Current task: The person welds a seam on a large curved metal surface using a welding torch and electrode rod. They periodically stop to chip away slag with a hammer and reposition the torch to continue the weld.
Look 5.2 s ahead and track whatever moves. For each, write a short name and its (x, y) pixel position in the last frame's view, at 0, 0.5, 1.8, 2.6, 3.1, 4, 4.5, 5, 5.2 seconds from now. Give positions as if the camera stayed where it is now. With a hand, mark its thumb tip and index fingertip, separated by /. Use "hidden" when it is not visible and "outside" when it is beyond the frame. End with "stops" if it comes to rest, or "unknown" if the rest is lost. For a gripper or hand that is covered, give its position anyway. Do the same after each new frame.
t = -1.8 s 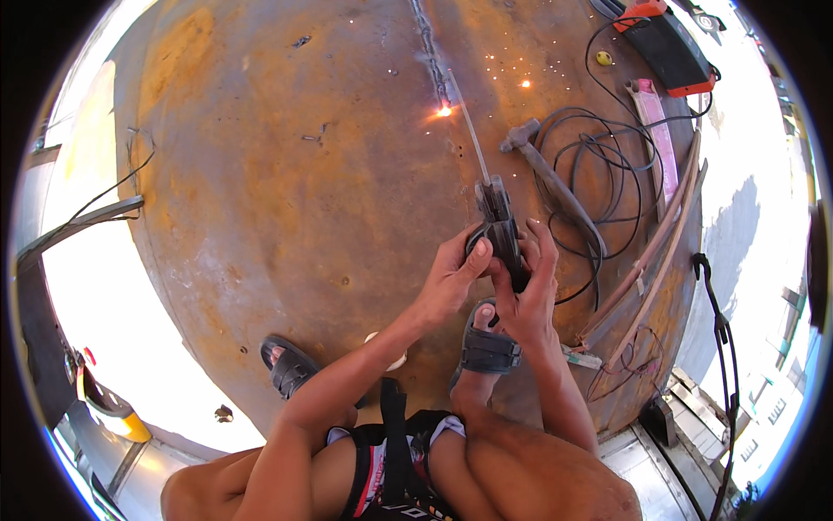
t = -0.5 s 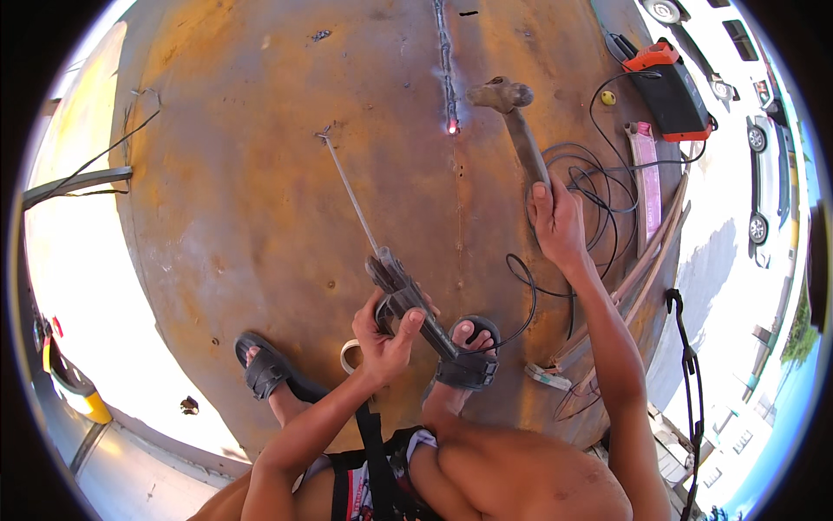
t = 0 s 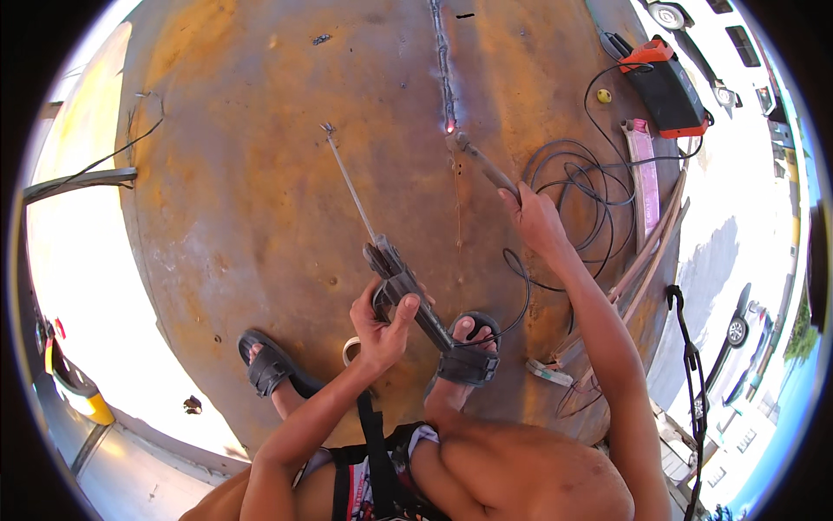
black electrode holder with welding rod: (400, 284) (402, 282) (491, 253) (488, 250) (477, 248) (482, 244) (481, 241) (483, 240) (497, 243)
metal hammer: (489, 169) (491, 162) (556, 218) stops
left hand: (415, 297)/(407, 278) (417, 295)/(410, 275) (498, 265)/(483, 245) (455, 257)/(461, 225) (450, 260)/(461, 230) (455, 254)/(459, 228) (457, 250)/(458, 227) (454, 255)/(456, 225) (465, 257)/(463, 227)
right hand: (507, 180)/(519, 192) (505, 179)/(515, 192) (496, 297)/(521, 247) (484, 279)/(506, 239) (475, 276)/(495, 239) (478, 272)/(498, 236) (479, 269)/(497, 233) (481, 269)/(501, 233) (492, 271)/(516, 236)

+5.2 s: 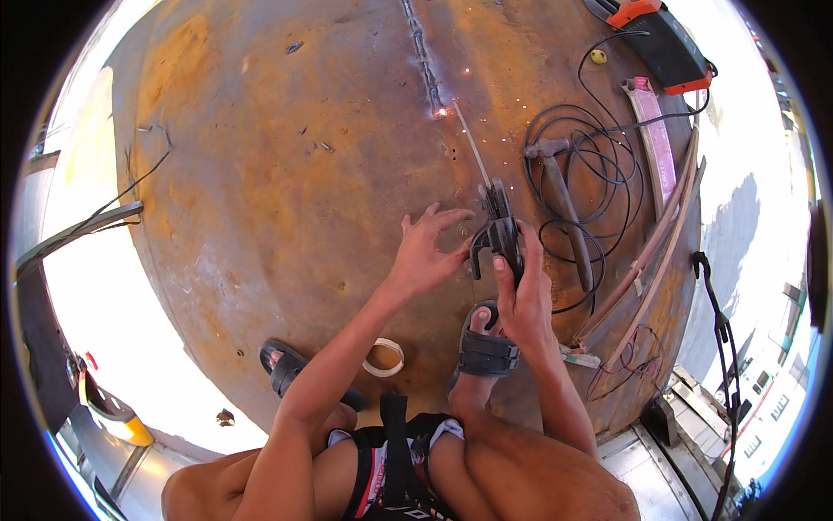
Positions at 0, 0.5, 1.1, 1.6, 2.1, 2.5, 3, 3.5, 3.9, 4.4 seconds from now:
black electrode holder with welding rod: (501, 228) (498, 217) (499, 217) (499, 217) (498, 215) (498, 214) (529, 177) (518, 173) (517, 173) (564, 166)
left hand: (472, 246)/(467, 214) (477, 244)/(470, 211) (477, 243)/(469, 210) (475, 243)/(466, 210) (474, 242)/(467, 210) (475, 241)/(467, 209) (512, 232)/(492, 204) (513, 226)/(489, 202) (510, 226)/(488, 202) (507, 233)/(486, 206)
right hand: (498, 258)/(521, 218) (501, 252)/(520, 205) (500, 252)/(518, 205) (501, 252)/(519, 205) (499, 248)/(517, 202) (501, 247)/(520, 201) (537, 211)/(549, 164) (528, 205)/(538, 161) (527, 204)/(537, 159) (564, 200)/(573, 169)

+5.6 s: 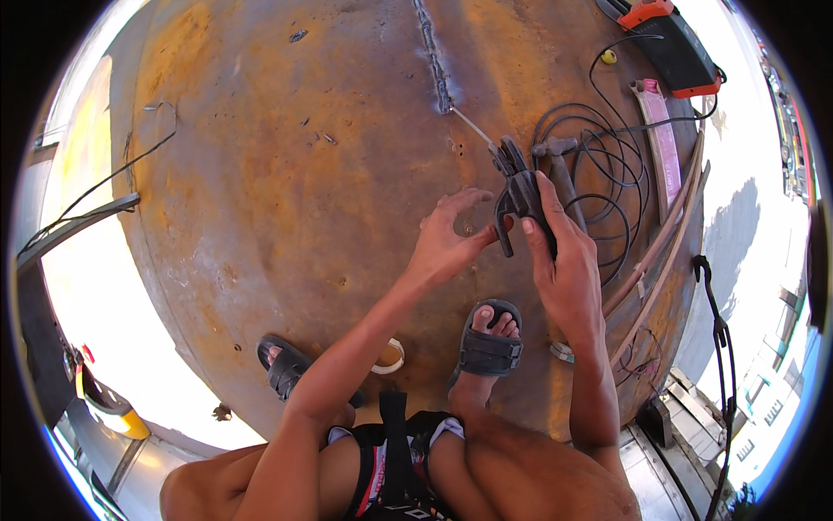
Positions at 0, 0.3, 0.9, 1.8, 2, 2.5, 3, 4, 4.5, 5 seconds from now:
black electrode holder with welding rod: (522, 189) (522, 188) (524, 193) (521, 186) (539, 181) (526, 188) stops
right hand: (528, 222)/(542, 173) (530, 221)/(541, 173) (534, 222)/(545, 180) (528, 219)/(542, 174) (544, 214)/(551, 179) (531, 222)/(547, 179) stops

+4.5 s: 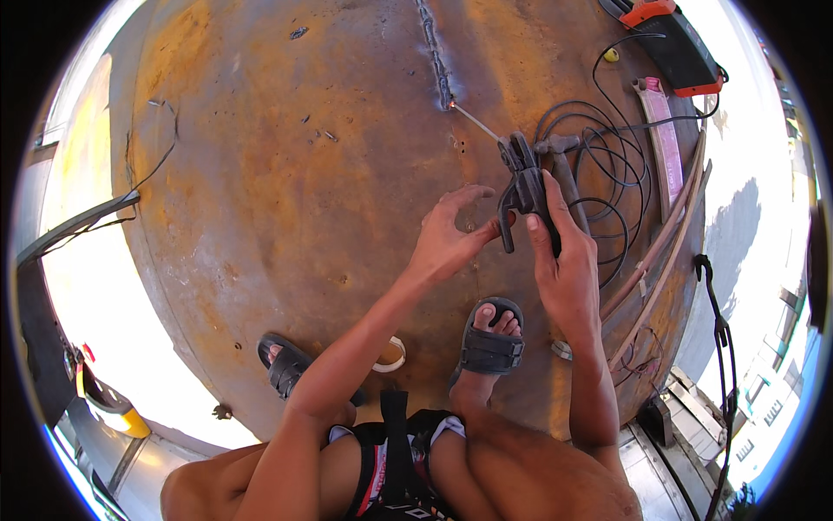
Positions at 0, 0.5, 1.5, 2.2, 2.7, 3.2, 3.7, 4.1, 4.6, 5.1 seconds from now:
right hand: (533, 218)/(547, 174) (533, 218)/(548, 175) (501, 251)/(545, 177) stops

